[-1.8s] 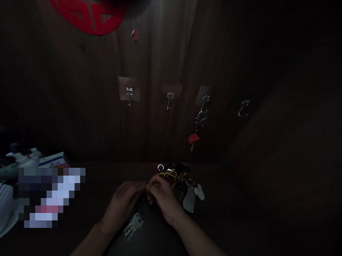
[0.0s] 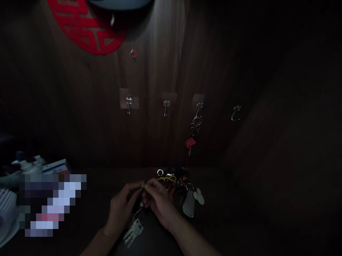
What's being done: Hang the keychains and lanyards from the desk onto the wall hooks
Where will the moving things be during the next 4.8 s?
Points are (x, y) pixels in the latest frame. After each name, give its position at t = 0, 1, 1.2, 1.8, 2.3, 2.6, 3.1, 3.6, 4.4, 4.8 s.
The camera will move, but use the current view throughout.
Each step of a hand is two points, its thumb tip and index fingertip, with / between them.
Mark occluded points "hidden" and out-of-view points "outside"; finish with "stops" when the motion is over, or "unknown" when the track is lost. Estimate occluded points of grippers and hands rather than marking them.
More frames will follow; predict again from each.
key with yellow tag: (143, 186) (136, 182) (144, 182) (164, 133) (163, 123) stops
small brass key set: (139, 210) (139, 210) (139, 210) (139, 210) (139, 210) (139, 210) (139, 210) (139, 210) (144, 198) (146, 192)
left hand: (139, 190)/(141, 186) (139, 183)/(134, 176) (143, 187)/(140, 180) (141, 186)/(140, 182) (144, 189)/(143, 185) (143, 188)/(142, 185) (138, 184)/(138, 182) (130, 181)/(131, 178) (145, 200)/(149, 192) (146, 199)/(149, 188)
right hand: (145, 184)/(148, 189) (144, 188)/(145, 187) (152, 181)/(152, 184) (168, 127)/(167, 129) (165, 113)/(166, 117) (168, 120)/(166, 120) (162, 172)/(159, 173) (154, 195)/(147, 195) (151, 190)/(149, 193) (150, 187)/(150, 189)

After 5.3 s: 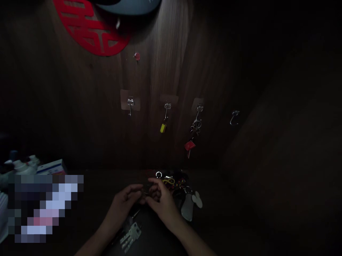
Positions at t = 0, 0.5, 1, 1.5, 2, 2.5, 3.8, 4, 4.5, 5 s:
small brass key set: (145, 192) (144, 192) (144, 192) (144, 192) (146, 194) hidden (167, 120) (166, 123) stops
left hand: (141, 191)/(144, 186) (141, 190)/(144, 183) (142, 190)/(144, 183) (143, 193)/(144, 183) (143, 193)/(144, 187) (142, 191)/(145, 192) (169, 116)/(168, 119) (167, 119)/(167, 121) (147, 149)/(148, 148) (119, 184)/(122, 184)
right hand: (146, 200)/(147, 182) (153, 191)/(148, 187) (150, 195)/(146, 193) (145, 200)/(144, 196) (149, 198)/(147, 198) (154, 184)/(153, 189) (165, 208)/(157, 210) (165, 208)/(158, 210) (164, 207)/(158, 211) (161, 206)/(157, 210)

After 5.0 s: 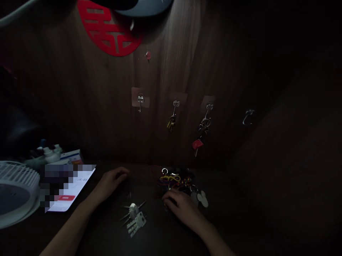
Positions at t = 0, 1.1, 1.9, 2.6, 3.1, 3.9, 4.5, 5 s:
dark keys on a ring: hidden hidden (148, 198) (152, 194) (155, 196) hidden hidden (173, 118)
left hand: (128, 175)/(130, 175) (145, 179)/(142, 186) (152, 180)/(149, 187) (154, 186)/(158, 184) (155, 191)/(160, 185) (149, 180)/(149, 186) (150, 153)/(149, 157) (177, 110)/(176, 114)
right hand: (166, 200)/(161, 203) (166, 191)/(160, 192) (160, 196)/(158, 192) (167, 186)/(166, 188) (165, 185)/(166, 189) (160, 189)/(162, 194) (159, 191)/(161, 196) (162, 193)/(162, 195)

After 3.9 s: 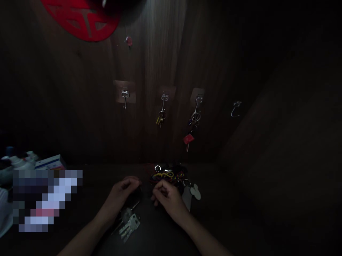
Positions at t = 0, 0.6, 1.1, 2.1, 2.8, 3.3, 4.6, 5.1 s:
bunch of flat silver keys: (130, 227) (130, 227) (130, 227) (130, 227) (130, 227) (130, 227) (164, 189) (144, 201)
left hand: (140, 181)/(141, 187) (139, 153)/(138, 157) (165, 105)/(165, 109) (146, 139)/(148, 139) (128, 195)/(133, 195) (127, 215)/(136, 205) (140, 190)/(137, 195) (145, 190)/(142, 193)
right hand: (152, 189)/(155, 193) (151, 192)/(154, 196) (155, 192)/(156, 195) (153, 200)/(152, 201) (150, 200)/(149, 203) (152, 196)/(152, 200) (168, 179)/(167, 182) (148, 205)/(145, 191)

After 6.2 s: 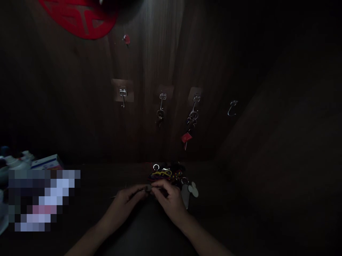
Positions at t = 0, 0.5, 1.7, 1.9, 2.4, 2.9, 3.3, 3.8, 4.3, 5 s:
bunch of flat silver keys: (148, 190) (146, 183) (161, 118) stops
small dark bronze key bunch: hidden hidden hidden hidden hidden hidden (150, 188) (144, 197) (146, 193) (148, 186)
left hand: (145, 191)/(151, 188) (141, 179)/(143, 180) (163, 106)/(162, 110) (161, 108)/(162, 109) (152, 126)/(157, 123) (149, 186)/(158, 181) (143, 194)/(156, 186) (134, 203)/(142, 203) (145, 196)/(145, 201) (147, 187)/(149, 190)
right hand: (153, 189)/(150, 188) (155, 188)/(151, 188) (157, 189)/(153, 189) (158, 188)/(154, 189) (160, 187)/(156, 187) (162, 188)/(154, 182) (166, 184)/(159, 181) (171, 179)/(165, 175) (172, 174)/(167, 172) (152, 191)/(151, 182)

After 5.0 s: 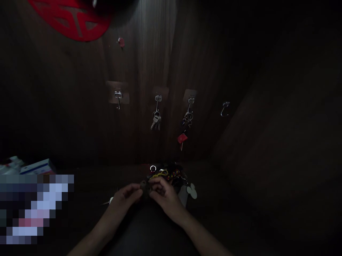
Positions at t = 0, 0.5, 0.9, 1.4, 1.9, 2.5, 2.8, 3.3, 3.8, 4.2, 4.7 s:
small dark bronze key bunch: (145, 188) (149, 189) (147, 192) (147, 192) (145, 192) (148, 192) (148, 193) (149, 193) (147, 194) (146, 195) (146, 192)
left hand: (144, 189)/(146, 192) (141, 188)/(145, 186) (147, 199)/(147, 185) (144, 197)/(147, 185) (143, 198)/(143, 187) (144, 197)/(147, 188) (142, 190)/(147, 190) (146, 196)/(151, 192) (144, 195)/(146, 196) (143, 193)/(146, 195) (145, 189)/(145, 195)
right hand: (149, 193)/(148, 184) (155, 185)/(154, 181) (150, 193)/(149, 186) (150, 192)/(150, 185) (153, 188)/(151, 184) (152, 189)/(153, 196) (153, 189)/(153, 196) (152, 188)/(152, 195) (152, 193)/(149, 194) (145, 198)/(147, 203) (147, 196)/(147, 196)

